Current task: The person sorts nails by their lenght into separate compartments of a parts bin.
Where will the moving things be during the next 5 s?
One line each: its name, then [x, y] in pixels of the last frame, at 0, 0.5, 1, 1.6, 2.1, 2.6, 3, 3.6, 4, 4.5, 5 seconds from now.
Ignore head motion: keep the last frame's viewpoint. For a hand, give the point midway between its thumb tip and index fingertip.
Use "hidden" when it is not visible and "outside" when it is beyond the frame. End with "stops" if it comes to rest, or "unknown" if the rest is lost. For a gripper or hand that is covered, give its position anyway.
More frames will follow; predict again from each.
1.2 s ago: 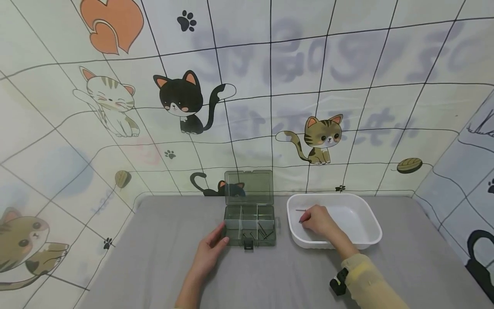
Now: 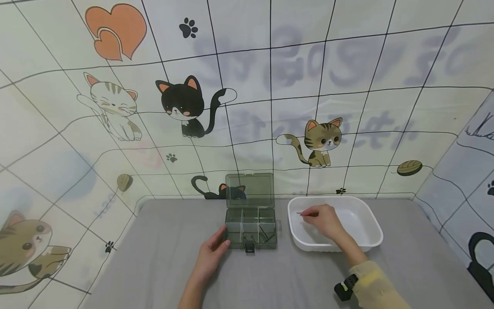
small dark metal nail: [302, 215] [296, 212] [277, 210] [250, 224] [245, 227] hidden hidden hidden hidden hidden hidden
right hand: [306, 218] [300, 214] [280, 213] [254, 227] [250, 228] [254, 227] [265, 220] [286, 214] [295, 213] [307, 209] [308, 213]

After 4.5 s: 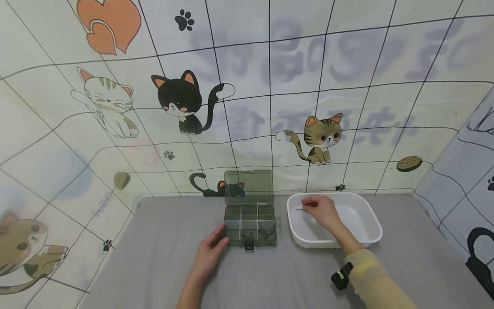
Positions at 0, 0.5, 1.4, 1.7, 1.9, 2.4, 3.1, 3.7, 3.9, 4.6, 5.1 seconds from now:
small dark metal nail: [300, 209] [300, 209] [300, 211] [301, 212] [301, 212] [301, 208] [296, 212] [278, 213] [272, 216] [249, 225] [248, 226]
right hand: [306, 206] [307, 210] [305, 216] [307, 216] [307, 216] [306, 212] [300, 214] [283, 216] [275, 219] [253, 227] [252, 227]

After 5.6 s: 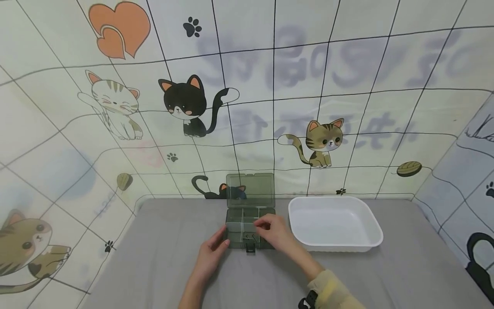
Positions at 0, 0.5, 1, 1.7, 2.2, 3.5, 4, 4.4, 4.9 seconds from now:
left hand: [231, 234] [227, 222] [230, 195] [233, 190] [233, 190] [233, 219] [236, 229] [238, 233] [237, 236]
right hand: [258, 228] [272, 208] [279, 190] [273, 188] [272, 187] [263, 221] [262, 232] stops

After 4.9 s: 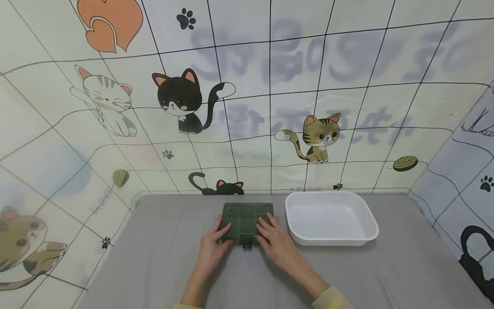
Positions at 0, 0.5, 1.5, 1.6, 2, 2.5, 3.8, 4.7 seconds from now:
right hand: [260, 232] [259, 236] [256, 238] [256, 237] [252, 239] [253, 236] stops

